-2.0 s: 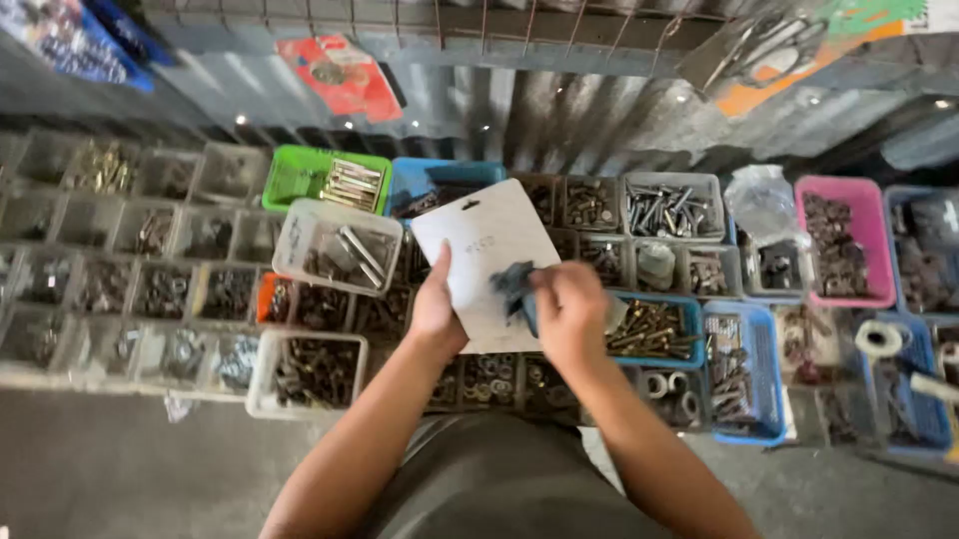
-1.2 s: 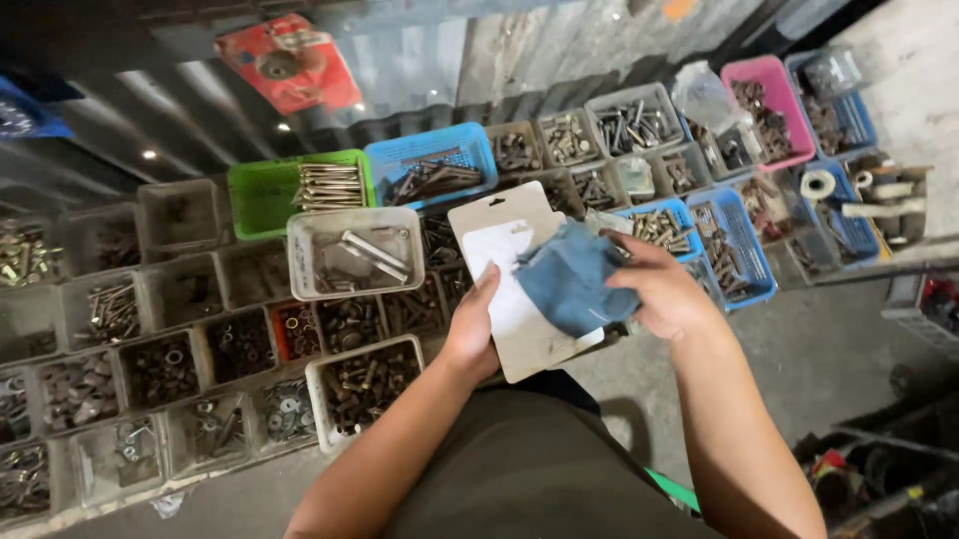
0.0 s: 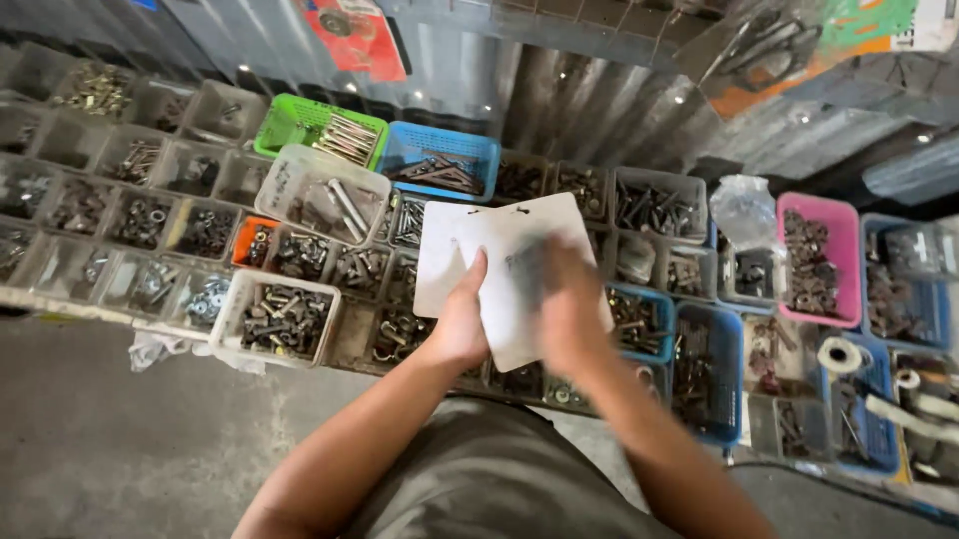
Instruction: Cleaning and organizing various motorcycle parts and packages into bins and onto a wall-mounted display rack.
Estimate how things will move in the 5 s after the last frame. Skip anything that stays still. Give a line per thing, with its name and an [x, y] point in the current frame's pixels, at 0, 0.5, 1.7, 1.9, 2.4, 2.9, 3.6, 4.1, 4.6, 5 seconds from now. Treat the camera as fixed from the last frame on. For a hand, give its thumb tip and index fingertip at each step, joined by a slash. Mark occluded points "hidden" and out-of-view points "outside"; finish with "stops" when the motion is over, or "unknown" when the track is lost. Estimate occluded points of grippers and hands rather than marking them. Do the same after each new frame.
orange and white blister pack with ring-shaped part: [527, 281] [501, 256] [470, 212] [432, 205] [502, 230] [512, 258] [408, 261] [449, 258] [505, 201] [504, 197]
blue cleaning rag: [532, 273] [460, 228] [491, 318] [538, 314] [487, 274] [496, 253] [451, 224] [511, 187] [529, 219] [526, 209]
left hand: [480, 252]/[519, 258] [438, 239]/[474, 256] [371, 201]/[414, 198] [388, 181]/[415, 187] [444, 224]/[475, 233] [447, 233]/[474, 254] [369, 188]/[408, 225] [420, 193]/[444, 238] [415, 161]/[472, 166] [438, 187]/[475, 202]
right hand: [535, 275]/[542, 232] [454, 256]/[465, 209] [509, 285]/[508, 262] [556, 303]/[548, 308] [471, 328]/[463, 273] [463, 296]/[470, 265] [439, 252]/[451, 230] [504, 216]/[513, 201] [512, 265]/[522, 233] [518, 241]/[505, 210]

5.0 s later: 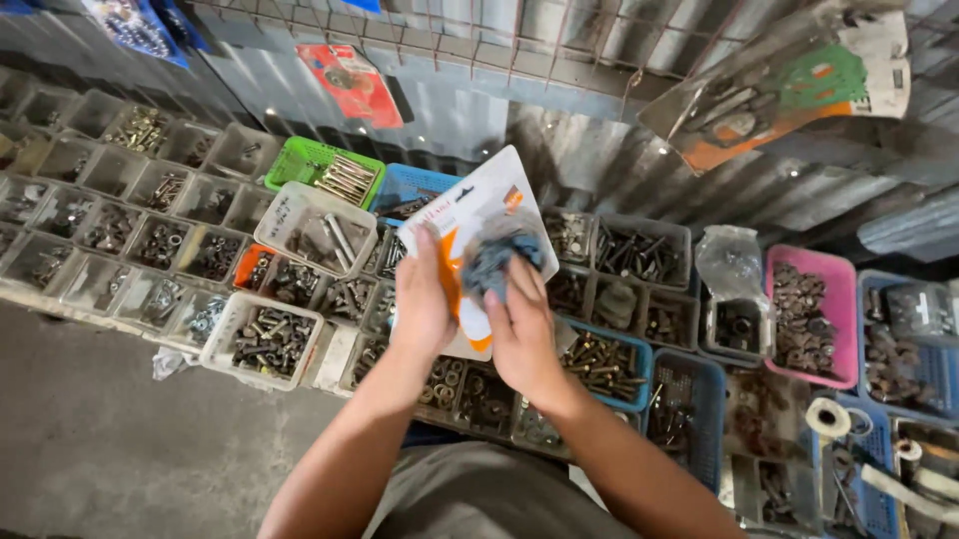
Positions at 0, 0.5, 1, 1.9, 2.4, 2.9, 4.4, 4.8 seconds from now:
orange and white blister pack with ring-shaped part: [479, 249] [440, 244] [371, 247] [385, 262] [477, 274] [483, 276] [358, 325] [388, 263]
blue cleaning rag: [498, 262] [498, 240] [447, 276] [462, 241] [505, 263] [568, 250] [309, 280] [485, 238]
left hand: [416, 238]/[453, 252] [384, 189]/[424, 221] [324, 184]/[367, 220] [369, 223]/[377, 270] [431, 241]/[458, 293] [456, 311]/[458, 270] [319, 312]/[376, 242] [337, 256]/[386, 221]
right hand: [488, 292]/[478, 262] [473, 263]/[487, 236] [435, 301]/[439, 276] [489, 254]/[478, 214] [518, 282]/[510, 257] [546, 261]/[552, 244] [340, 287]/[314, 273] [452, 249]/[479, 237]

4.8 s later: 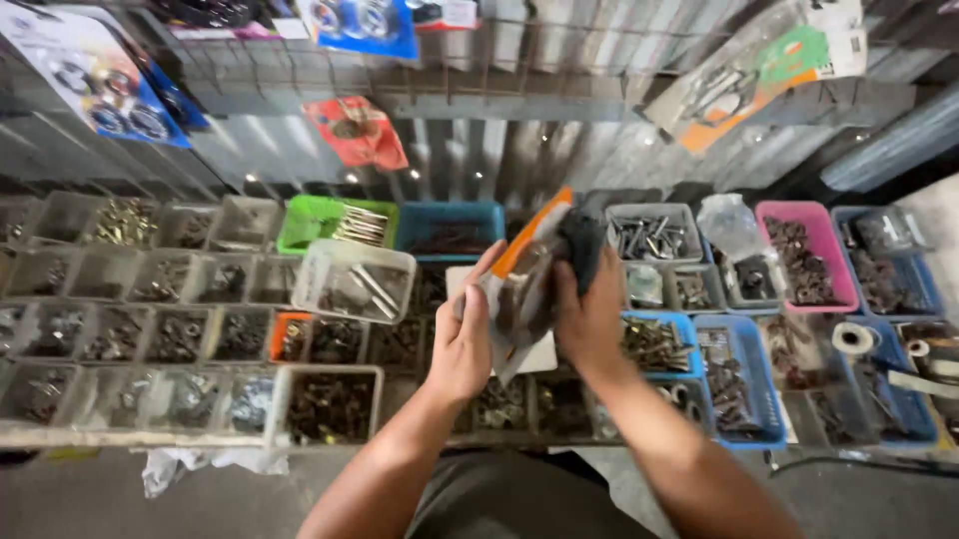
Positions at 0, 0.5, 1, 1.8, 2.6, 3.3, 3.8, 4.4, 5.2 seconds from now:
orange and white blister pack with ring-shaped part: [524, 284] [599, 275] [573, 280] [487, 261] [524, 237] [583, 265] [553, 279] [469, 272] [503, 294]
blue cleaning rag: [580, 244] [622, 240] [612, 240] [524, 236] [521, 334] [610, 274] [584, 277] [523, 279] [515, 292]
left hand: [476, 289]/[506, 247] [568, 323]/[581, 276] [527, 304]/[554, 324] [444, 262]/[455, 260] [498, 271]/[510, 240] [552, 283]/[544, 277] [518, 277]/[515, 273] [440, 251]/[447, 254] [497, 272]/[503, 300]
right hand: [555, 261]/[568, 245] [614, 255]/[623, 243] [617, 260]/[603, 235] [531, 262]/[535, 230] [542, 284]/[518, 299] [611, 305]/[585, 301] [582, 288]/[589, 264] [516, 301]/[523, 271] [519, 311]/[521, 277]

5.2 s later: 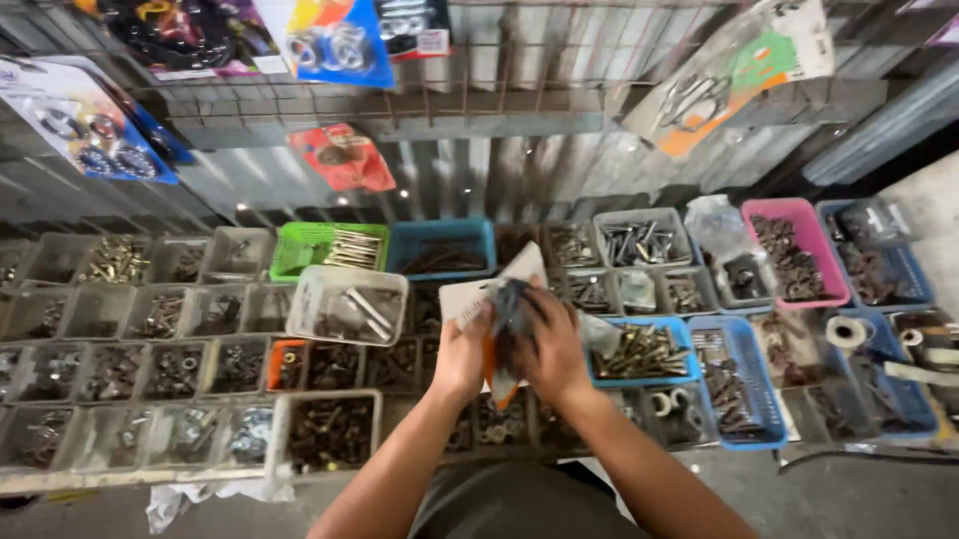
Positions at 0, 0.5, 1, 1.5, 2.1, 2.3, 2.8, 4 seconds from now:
orange and white blister pack with ring-shaped part: [501, 317] [575, 306] [562, 316] [467, 324] [452, 297] [459, 308] [463, 392] [523, 296]
blue cleaning rag: [512, 314] [575, 318] [567, 333] [477, 309] [482, 265] [485, 275] [479, 381] [545, 296]
left hand: [494, 296]/[501, 323] [559, 289]/[572, 327] [542, 297]/[556, 336] [438, 292]/[451, 326] [447, 244]/[442, 264] [431, 272]/[431, 288] [452, 358]/[469, 372] [472, 297]/[477, 302]
right hand: [517, 333]/[518, 299] [569, 336]/[567, 313] [553, 362]/[555, 350] [478, 334]/[477, 307] [482, 272]/[491, 263] [484, 286]/[496, 274] [487, 403]/[479, 372] [541, 317]/[542, 302]

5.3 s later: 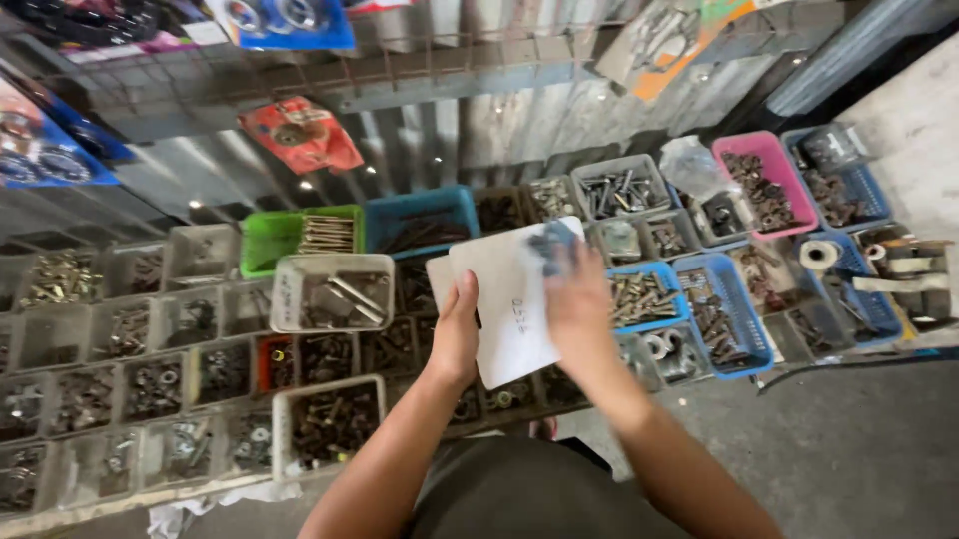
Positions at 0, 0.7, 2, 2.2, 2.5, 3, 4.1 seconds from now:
orange and white blister pack with ring-shaped part: [520, 302] [602, 289] [452, 278] [445, 306] [461, 291] [514, 281] [541, 285]
blue cleaning rag: [554, 249] [558, 271] [441, 319] [473, 274] [447, 317] [511, 291] [528, 265]
left hand: [477, 255]/[461, 266] [526, 268]/[555, 269] [402, 259]/[419, 270] [377, 278]/[414, 287] [393, 285]/[424, 295] [448, 265]/[452, 278] [479, 270]/[497, 277]
right hand: [550, 273]/[567, 239] [553, 310]/[550, 277] [441, 365]/[436, 331] [472, 304]/[478, 247] [442, 359]/[437, 315] [516, 335]/[502, 289] [530, 307]/[523, 265]

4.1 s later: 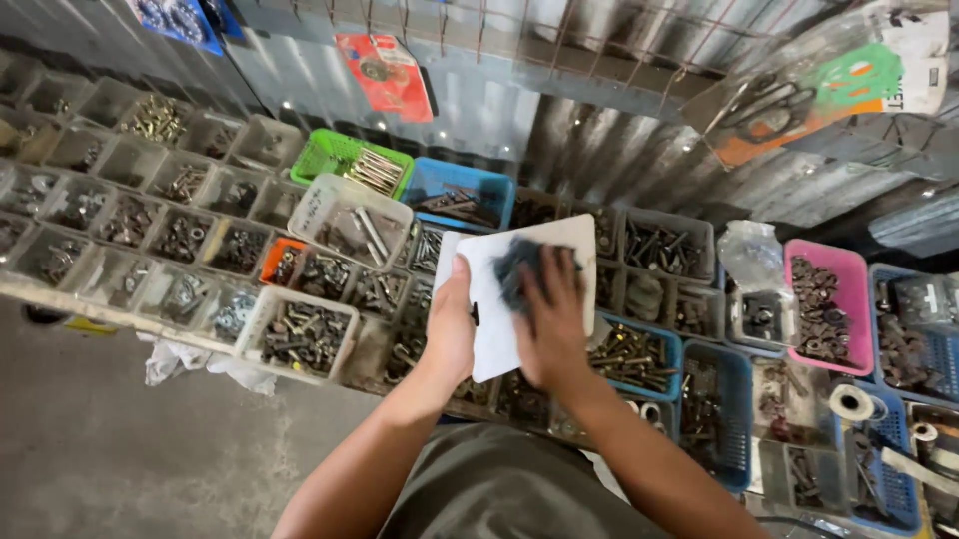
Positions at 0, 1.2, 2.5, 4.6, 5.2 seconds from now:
orange and white blister pack with ring-shaped part: [524, 293] [475, 262] [523, 305] [675, 364] [767, 457]
blue cleaning rag: [524, 271] [446, 312] [499, 303] [690, 369] [800, 462]
left hand: [468, 253]/[491, 269] [406, 212]/[433, 238] [468, 269]/[492, 281] [639, 325]/[647, 341] [750, 403]/[755, 418]
right hand: [510, 311]/[519, 269] [436, 352]/[430, 306] [480, 338]/[487, 307] [666, 399]/[687, 367] [768, 489]/[799, 470]

